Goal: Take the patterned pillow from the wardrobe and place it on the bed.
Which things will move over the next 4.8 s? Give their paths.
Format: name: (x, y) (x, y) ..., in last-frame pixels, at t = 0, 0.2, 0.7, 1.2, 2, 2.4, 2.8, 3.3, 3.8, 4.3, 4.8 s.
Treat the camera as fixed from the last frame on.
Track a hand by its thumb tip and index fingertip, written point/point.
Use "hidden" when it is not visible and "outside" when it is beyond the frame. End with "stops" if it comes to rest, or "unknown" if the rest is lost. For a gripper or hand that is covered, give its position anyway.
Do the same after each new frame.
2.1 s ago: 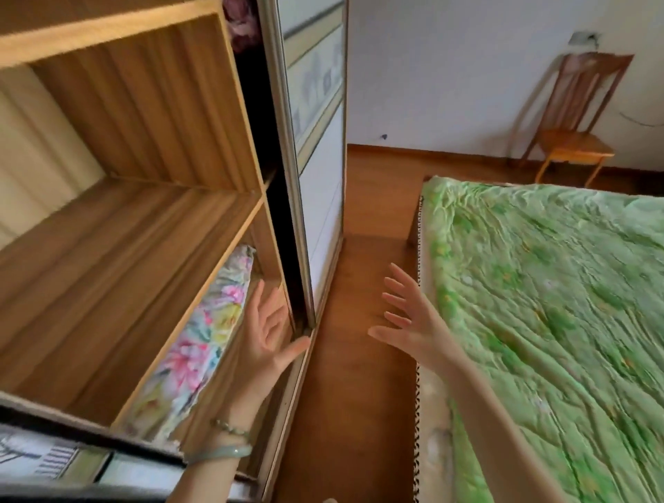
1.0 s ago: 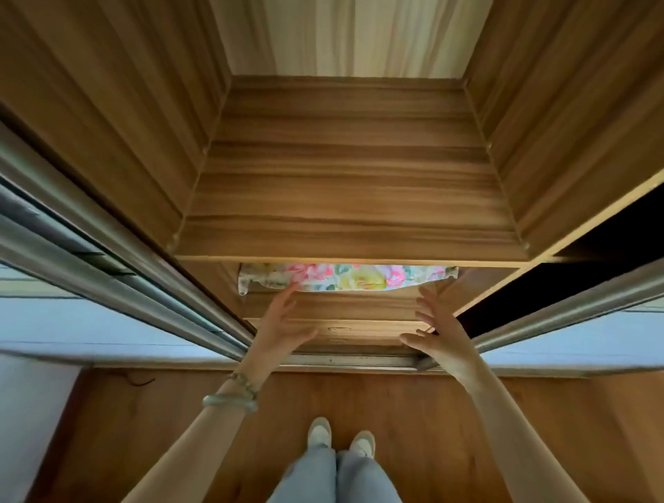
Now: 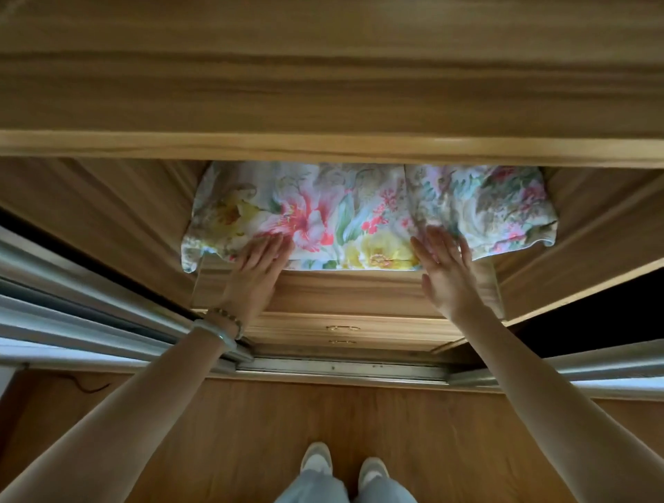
floral patterned pillow: (363, 207) (364, 207) (361, 212) (368, 280) (361, 352) (363, 346) (359, 331) (378, 355) outside hidden hidden
left hand: (266, 281)/(286, 243) (273, 263)/(280, 238) (259, 285)/(272, 283) (232, 370)/(251, 362) (266, 474)/(264, 404) (377, 309)/(367, 268) (423, 247)/(401, 222) (412, 267)/(402, 250) (466, 382)/(469, 332) outside unknown
right hand: (431, 282)/(418, 242) (429, 267)/(419, 237) (439, 301)/(428, 285) (450, 398)/(438, 388) (497, 434)/(480, 459) (466, 412)/(449, 423) (467, 396)/(461, 393) (475, 447)/(470, 437) outside unknown

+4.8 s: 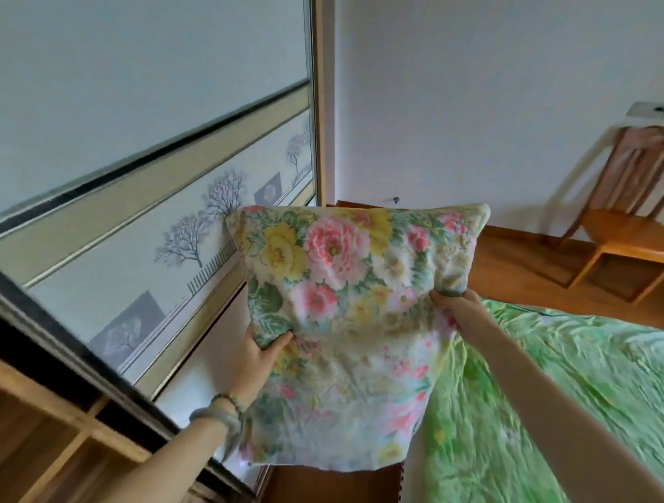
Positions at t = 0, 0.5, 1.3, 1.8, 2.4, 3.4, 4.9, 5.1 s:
floral patterned pillow: (348, 334) (381, 251) (427, 169) (476, 140) (550, 142) outside outside outside
left hand: (290, 337)/(279, 322) (337, 233)/(332, 226) (399, 156)/(398, 152) (454, 127)/(454, 122) (541, 126)/(544, 127) outside outside outside
right hand: (431, 296)/(434, 298) (448, 225)/(447, 225) (474, 156)/(477, 154) (522, 135)/(527, 131) (596, 140)/(603, 138) outside outside outside

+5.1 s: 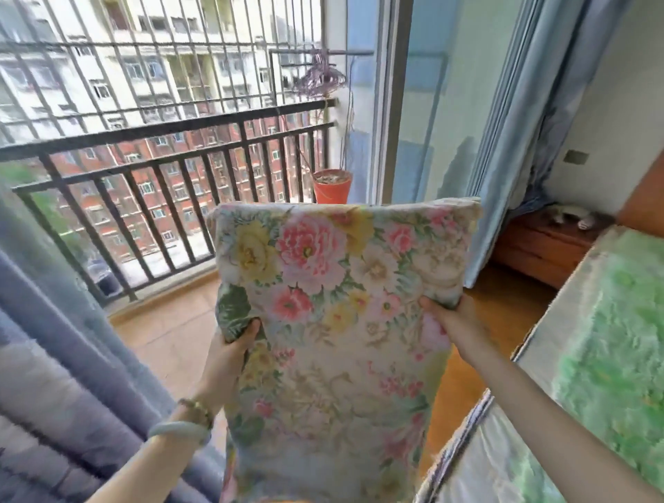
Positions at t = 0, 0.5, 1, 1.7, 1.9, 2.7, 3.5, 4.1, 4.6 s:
floral patterned pillow: (337, 347) (408, 269) (483, 225) (567, 190) (587, 184) outside outside outside outside
left hand: (259, 321)/(255, 303) (360, 225)/(361, 219) (446, 189)/(445, 188) (536, 166)/(533, 169) (556, 162)/(554, 162) (651, 144)/(649, 146) outside outside outside
right hand: (419, 298)/(423, 305) (485, 249)/(485, 260) (561, 212)/(559, 222) (632, 187)/(630, 188) (649, 186)/(647, 189) outside outside outside outside

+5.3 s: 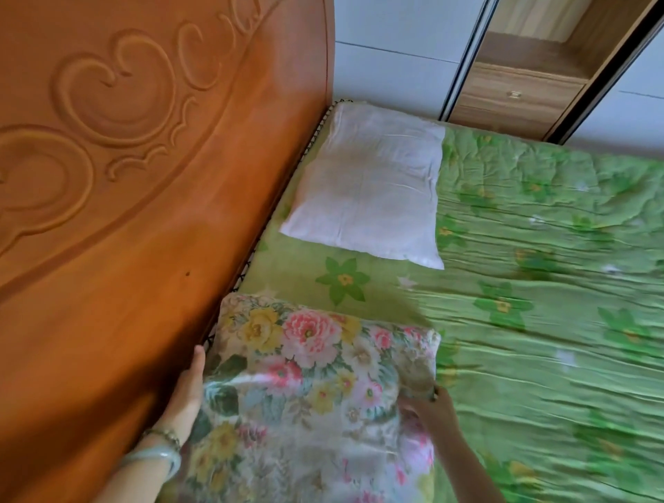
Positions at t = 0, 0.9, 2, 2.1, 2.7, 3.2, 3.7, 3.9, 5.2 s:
floral patterned pillow: (316, 425) (323, 406) (311, 436) (311, 436) (311, 436) (310, 455) (299, 470) (296, 483) outside
left hand: (197, 342)/(209, 359) (285, 288)/(283, 270) (315, 366)/(310, 331) (315, 360)/(311, 323) (227, 370)/(209, 345) (203, 373)/(209, 392) (177, 388)/(188, 414) (169, 455)/(175, 471) outside
right hand: (397, 406)/(406, 397) (407, 308)/(409, 300) (323, 369)/(332, 334) (321, 362)/(331, 329) (413, 378)/(425, 365) (430, 390)/(430, 407) (430, 444)/(427, 459) (424, 494)/outside outside

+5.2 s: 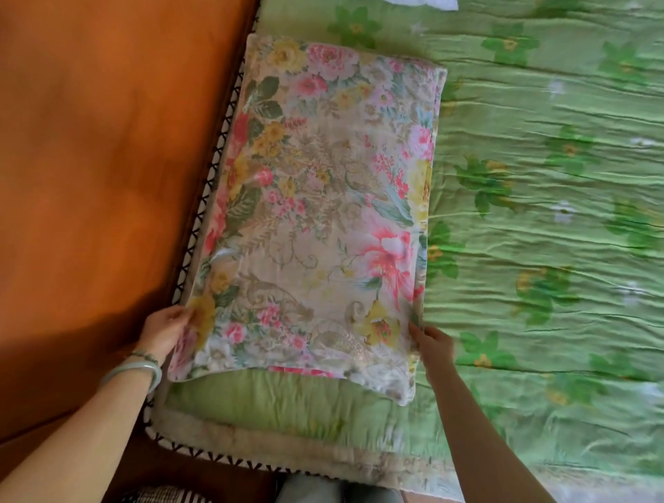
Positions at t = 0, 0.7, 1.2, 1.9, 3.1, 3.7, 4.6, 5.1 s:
left hand: (195, 309)/(199, 316) (183, 362)/(186, 362) (252, 359)/(260, 367) (252, 377)/(253, 385) (273, 313)/(264, 276) (307, 260)/(301, 228) (322, 136)/(313, 105) (330, 116)/(321, 93)
right hand: (408, 329)/(408, 334) (404, 385)/(405, 386) (334, 379)/(330, 378) (332, 390)/(334, 397) (357, 320)/(373, 290) (320, 261)/(336, 232) (348, 137)/(366, 109) (345, 110)/(361, 85)

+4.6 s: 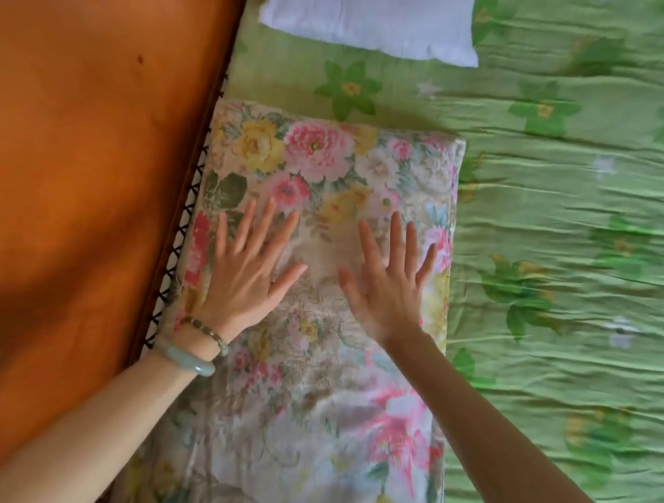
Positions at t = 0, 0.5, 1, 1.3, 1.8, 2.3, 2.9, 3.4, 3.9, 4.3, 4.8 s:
left hand: (305, 261)/(295, 210) (318, 216)/(307, 178) (312, 160)/(301, 128) (339, 131)/(334, 98) (300, 156)/(285, 121) (313, 204)/(306, 172) (228, 243)/(212, 205) (281, 332)/(273, 288) (258, 398)/(250, 343) (237, 424)/(221, 372) outside/(268, 453)
right hand: (342, 263)/(365, 218) (338, 210)/(359, 173) (361, 163)/(380, 137) (331, 115)/(338, 82) (372, 159)/(382, 131) (314, 201)/(320, 163) (406, 234)/(428, 202) (334, 328)/(350, 286) (303, 401)/(316, 354) (363, 423)/(384, 383) outside/(280, 478)

